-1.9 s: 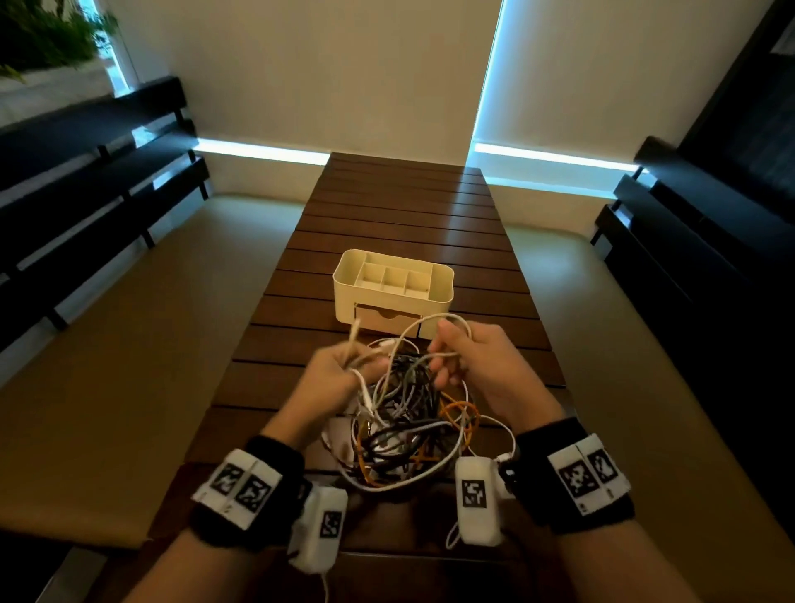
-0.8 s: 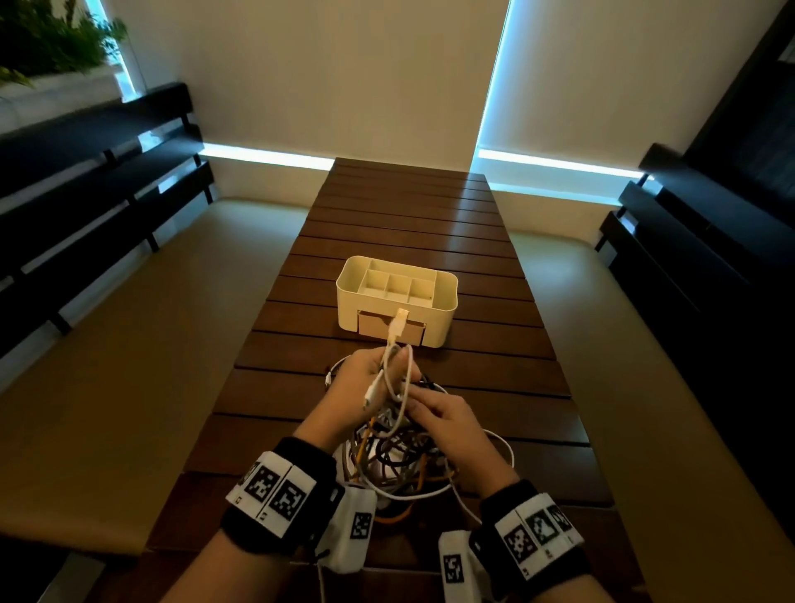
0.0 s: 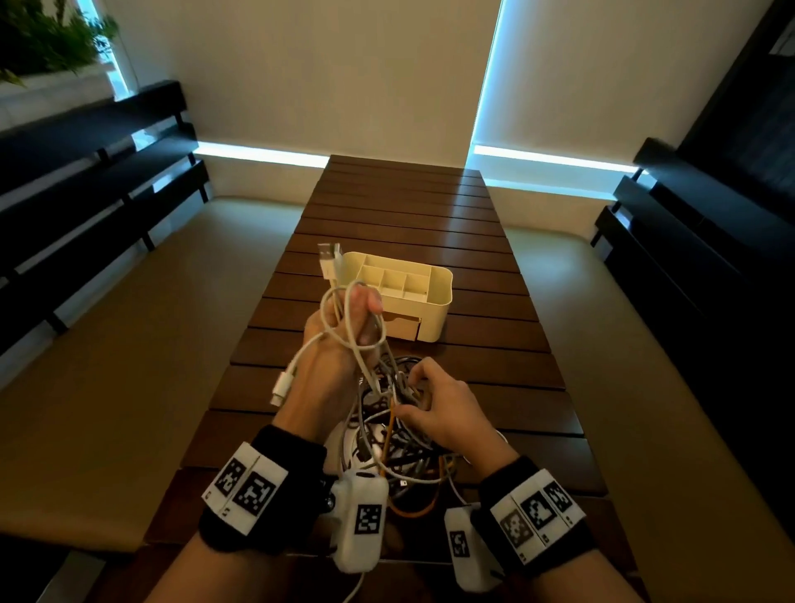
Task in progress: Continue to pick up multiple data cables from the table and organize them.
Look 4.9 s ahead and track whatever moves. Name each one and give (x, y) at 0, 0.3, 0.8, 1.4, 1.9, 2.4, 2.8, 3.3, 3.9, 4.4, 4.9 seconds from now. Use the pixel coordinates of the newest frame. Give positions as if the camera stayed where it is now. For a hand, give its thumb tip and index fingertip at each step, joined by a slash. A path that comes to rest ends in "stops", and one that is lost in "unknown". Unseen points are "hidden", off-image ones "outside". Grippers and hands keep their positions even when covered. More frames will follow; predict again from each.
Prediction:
bunch of white data cables: (350, 326) (268, 284) (303, 323) (401, 364) (402, 368) (398, 367) (388, 365) (383, 369) (375, 391) (382, 369) (289, 349)
tangled pile of black, white and orange cables: (400, 438) (422, 432) (433, 436) (433, 449) (433, 455) (427, 459) (425, 456) (418, 460) (419, 451) (418, 464) (418, 464)
left hand: (364, 286)/(386, 314) (281, 223)/(294, 253) (305, 270)/(332, 298) (430, 385)/(417, 386) (431, 378)/(429, 386) (424, 363)/(426, 375) (417, 358)/(421, 362) (407, 357)/(418, 369) (385, 401)/(385, 401) (369, 386)/(380, 373) (271, 295)/(293, 340)
right hand: (392, 405)/(409, 386) (417, 434)/(422, 412) (414, 400)/(432, 385) (446, 322)/(444, 351) (447, 363)/(431, 341) (414, 384)/(436, 361) (405, 403)/(404, 390) (416, 392)/(417, 387) (506, 365)/(486, 379) (511, 335)/(499, 345) (563, 484)/(557, 474)

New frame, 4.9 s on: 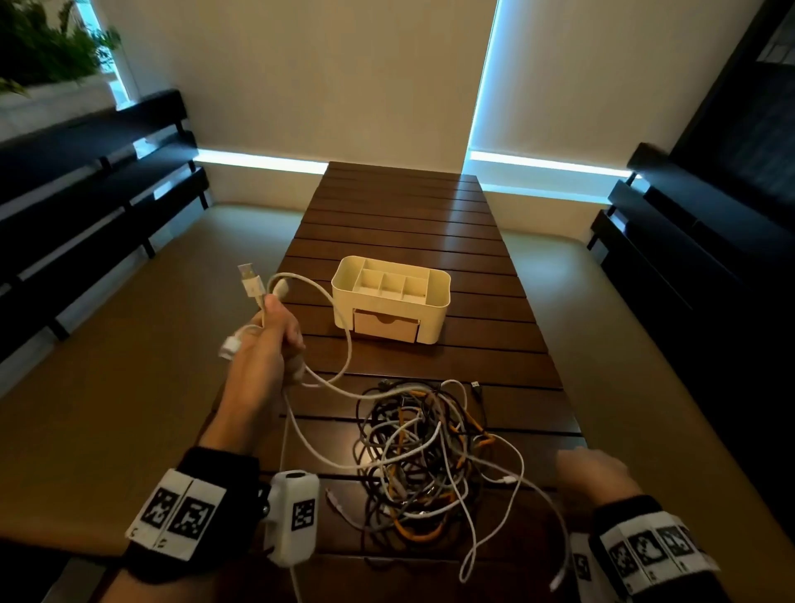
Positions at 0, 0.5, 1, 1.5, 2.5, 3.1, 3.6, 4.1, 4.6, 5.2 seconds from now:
bunch of white data cables: (292, 348) (369, 344) (339, 339) (364, 343) (403, 282) (415, 292) (259, 205) (211, 234) (260, 374) (275, 381)
left hand: (275, 297)/(297, 340) (380, 332)/(378, 376) (333, 301)/(347, 349) (304, 250)/(332, 286) (406, 163)/(412, 202) (418, 278)/(417, 301) (212, 139)/(215, 160) (287, 214)/(267, 227) (272, 378)/(276, 378) (302, 327)/(310, 379)
right hand: (561, 481)/(555, 471) (397, 333)/(394, 305) (426, 339)/(430, 334) (433, 438)/(433, 450) (513, 300)/(525, 330) (479, 348)/(490, 370) (395, 393)/(380, 387) (460, 380)/(444, 379) (483, 405)/(468, 412) (391, 452)/(387, 457)

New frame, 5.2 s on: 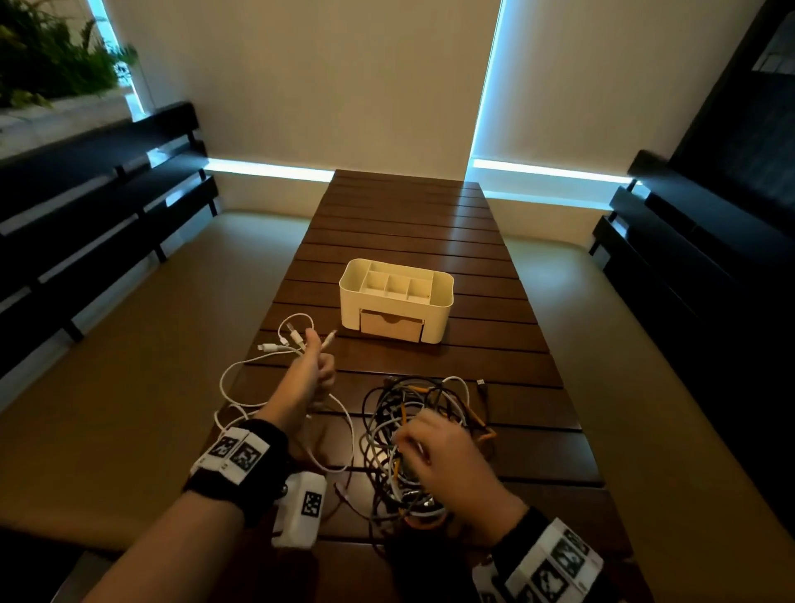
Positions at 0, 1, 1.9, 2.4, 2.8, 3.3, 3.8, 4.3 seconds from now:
bunch of white data cables: (288, 373) (292, 368) (365, 348) (373, 345) (363, 325) (257, 272) (224, 283) (386, 370)
tangled pile of black, white and orange cables: (416, 445) (421, 429) (408, 441) (408, 441) (408, 441) (427, 457) (429, 420) (431, 430)
left hand: (313, 323)/(321, 372) (327, 333)/(328, 368) (389, 325)/(420, 319) (402, 323)/(423, 350) (385, 301)/(391, 340) (198, 175)/(234, 209) (182, 181)/(175, 224) (417, 366)/(430, 348)
right hand: (397, 441)/(394, 446) (379, 458)/(380, 452) (390, 343)/(397, 338) (398, 341)/(389, 360) (395, 390)/(412, 415) (400, 400)/(406, 415) (431, 385)/(423, 388) (433, 348)/(441, 349)

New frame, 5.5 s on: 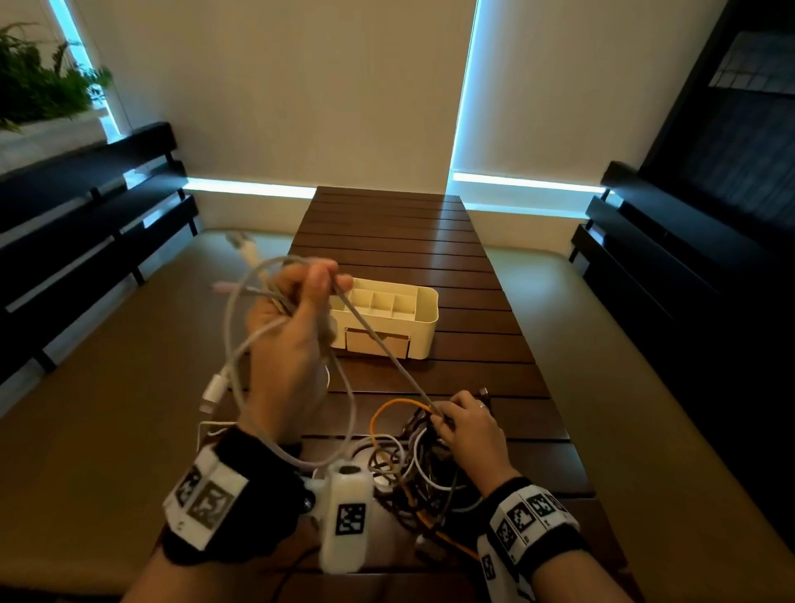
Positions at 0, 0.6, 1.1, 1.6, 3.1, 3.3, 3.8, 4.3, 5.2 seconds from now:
bunch of white data cables: (283, 317) (327, 371) (352, 413) (383, 369) (362, 406) (391, 390) (353, 411) (308, 364) (248, 364)
tangled pile of black, white and orange cables: (429, 463) (431, 454) (429, 458) (427, 445) (432, 450) (434, 447) (401, 463) (400, 465) (393, 465)
left hand: (325, 272)/(343, 276) (354, 343)/(354, 330) (433, 391)/(414, 397) (409, 341)/(421, 347) (375, 415)/(371, 402) (431, 394)/(418, 384) (364, 428)/(352, 432) (281, 361)/(298, 357) (218, 293)/(255, 314)
right hand: (430, 410)/(429, 406) (436, 393)/(433, 385) (431, 405)/(422, 405) (451, 400)/(448, 392) (475, 363)/(467, 380) (460, 363)/(455, 383) (550, 326)/(532, 345) (453, 371)/(448, 395) (378, 447)/(367, 430)

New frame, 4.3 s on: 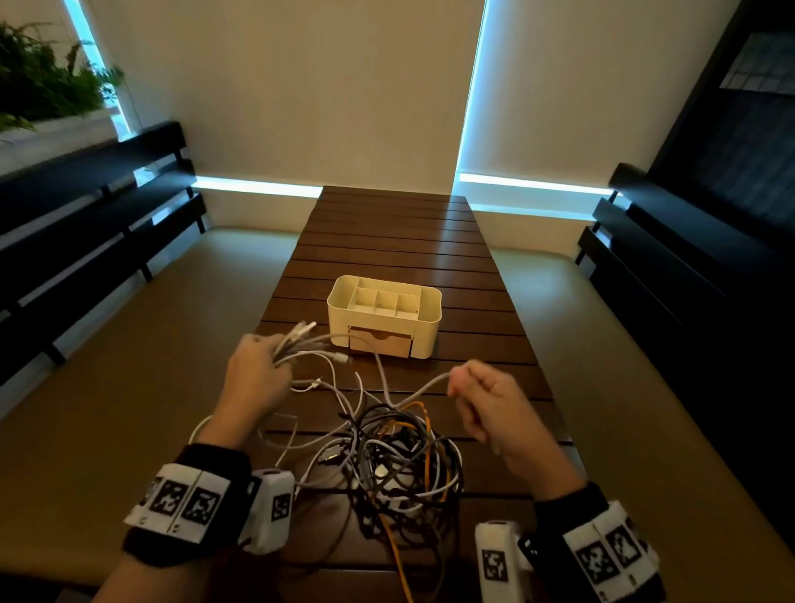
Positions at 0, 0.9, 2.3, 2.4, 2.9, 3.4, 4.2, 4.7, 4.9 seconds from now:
bunch of white data cables: (311, 361) (252, 359) (366, 407) (370, 408) (367, 417) (391, 402) (371, 361) (377, 367) (345, 360)
tangled pile of black, white and orange cables: (400, 463) (393, 462) (411, 458) (417, 460) (421, 453) (432, 453) (425, 456) stops
left hand: (284, 357)/(301, 353) (223, 289)/(259, 310) (391, 408)/(393, 404) (398, 407)/(401, 409) (399, 422)/(396, 408) (432, 420)/(423, 389) (388, 360)/(377, 329) (395, 370)/(410, 375) (352, 342)/(376, 356)
right hand: (454, 370)/(448, 394) (379, 444)/(368, 427) (424, 397)/(409, 401) (404, 428)/(402, 447) (423, 425)/(434, 449) (437, 420)/(430, 431) (406, 379)/(390, 378) (394, 384)/(397, 387) (381, 395)/(384, 410)

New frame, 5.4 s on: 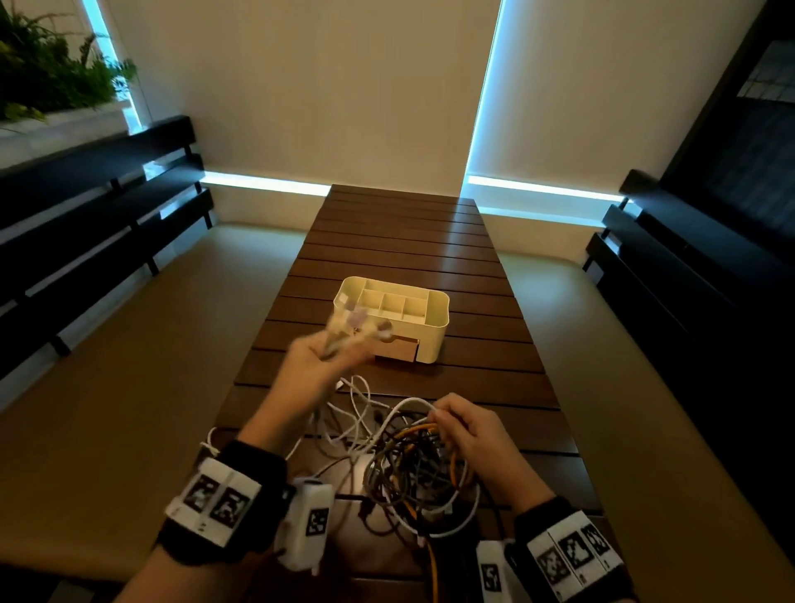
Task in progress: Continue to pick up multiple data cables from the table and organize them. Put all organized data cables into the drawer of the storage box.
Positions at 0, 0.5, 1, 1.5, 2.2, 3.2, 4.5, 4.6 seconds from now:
bunch of white data cables: (345, 354) (382, 359) (294, 335) (375, 409) (430, 410) (434, 437) (365, 389) (365, 389)
tangled pile of black, white and orange cables: (420, 470) (419, 468) (431, 465) (427, 455) (457, 440) (465, 447) (478, 455) (478, 455)
left hand: (372, 343)/(376, 345) (406, 360)/(412, 373) (294, 267)/(282, 277) (362, 348)/(419, 381) (453, 430)/(459, 405) (451, 482)/(451, 438) (318, 341)/(323, 343) (305, 338)/(329, 352)
right hand: (435, 411)/(428, 426) (427, 441)/(424, 446) (438, 460)/(430, 448) (458, 414)/(459, 424) (491, 365)/(490, 376) (530, 341)/(522, 348) (536, 358)/(526, 363) (533, 358)/(524, 365)

